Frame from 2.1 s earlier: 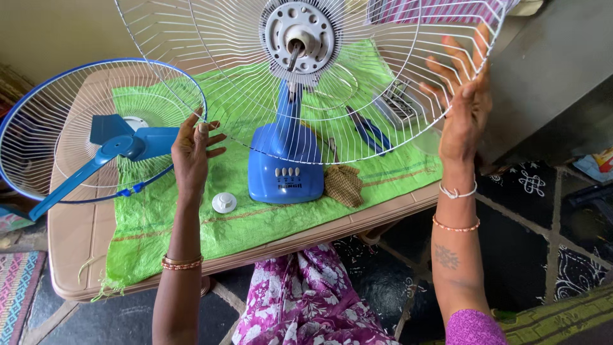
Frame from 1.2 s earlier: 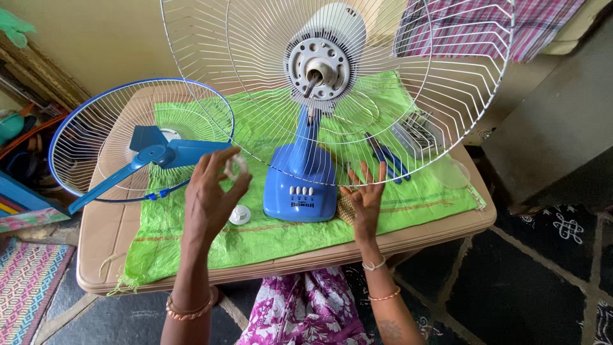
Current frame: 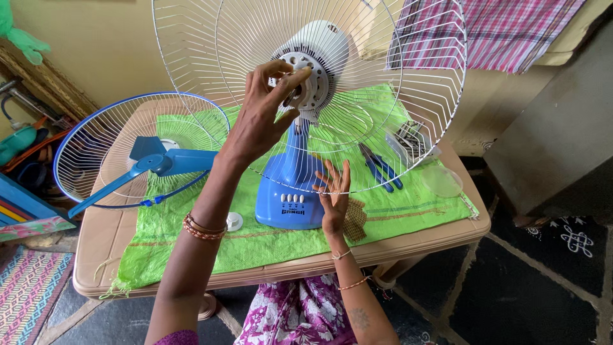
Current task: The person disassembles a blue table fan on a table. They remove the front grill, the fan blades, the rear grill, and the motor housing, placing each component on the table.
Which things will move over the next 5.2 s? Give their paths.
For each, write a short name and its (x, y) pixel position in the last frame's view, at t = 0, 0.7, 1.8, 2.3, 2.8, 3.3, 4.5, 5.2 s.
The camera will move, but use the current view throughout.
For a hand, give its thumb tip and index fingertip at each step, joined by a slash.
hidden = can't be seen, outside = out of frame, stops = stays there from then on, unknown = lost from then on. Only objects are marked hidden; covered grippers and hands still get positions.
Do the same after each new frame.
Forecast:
left hand: (300, 114)/(310, 71) (298, 105)/(307, 76) (298, 98)/(313, 69) (299, 104)/(310, 73) (298, 108)/(302, 68) (314, 110)/(277, 71) (273, 101)/(280, 63) (308, 107)/(300, 74)
right hand: (321, 189)/(347, 161) (313, 185)/(338, 159) (350, 166)/(358, 153) (314, 146)/(324, 120) (295, 113)/(306, 44) (294, 100)/(306, 41) (300, 109)/(305, 46) (302, 105)/(306, 44)

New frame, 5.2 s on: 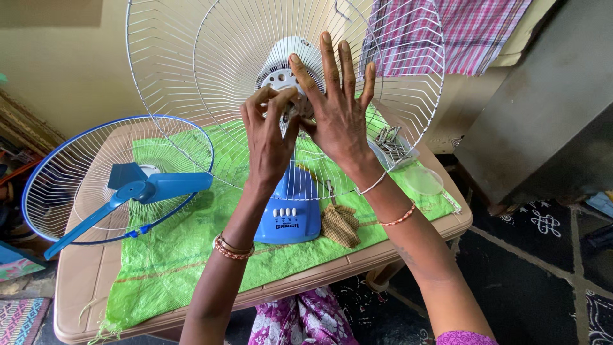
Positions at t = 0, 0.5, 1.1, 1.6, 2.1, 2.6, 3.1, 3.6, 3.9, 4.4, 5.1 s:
left hand: (298, 120)/(289, 89) (291, 123)/(293, 90) (302, 119)/(278, 83) (275, 113)/(263, 75) (271, 105)/(252, 74) (269, 108)/(264, 93) (276, 120)/(269, 91) (277, 136)/(256, 94) (294, 127)/(259, 81) (292, 130)/(257, 99) (305, 123)/(268, 92)
right hand: (292, 119)/(294, 61) (291, 126)/(295, 62) (294, 122)/(295, 62) (286, 123)/(289, 73) (302, 112)/(303, 95) (301, 129)/(294, 121) (318, 129)/(304, 109) (327, 118)/(307, 92) (325, 113)/(295, 88) (318, 138)/(298, 121) (320, 125)/(310, 101)

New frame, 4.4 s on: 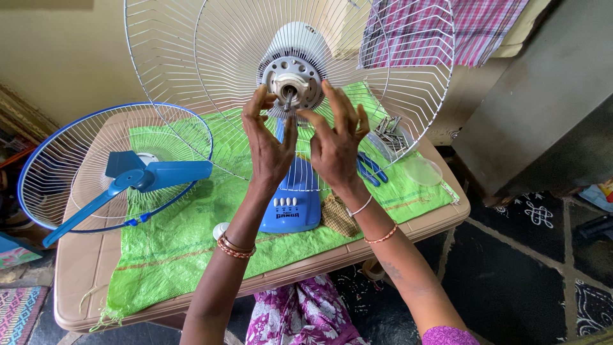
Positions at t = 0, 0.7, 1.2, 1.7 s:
left hand: (295, 119)/(260, 87) (307, 112)/(271, 80) (302, 118)/(272, 85) (302, 116)/(274, 79)
right hand: (320, 128)/(301, 110) (323, 114)/(313, 89) (317, 118)/(312, 97) (310, 121)/(307, 97)

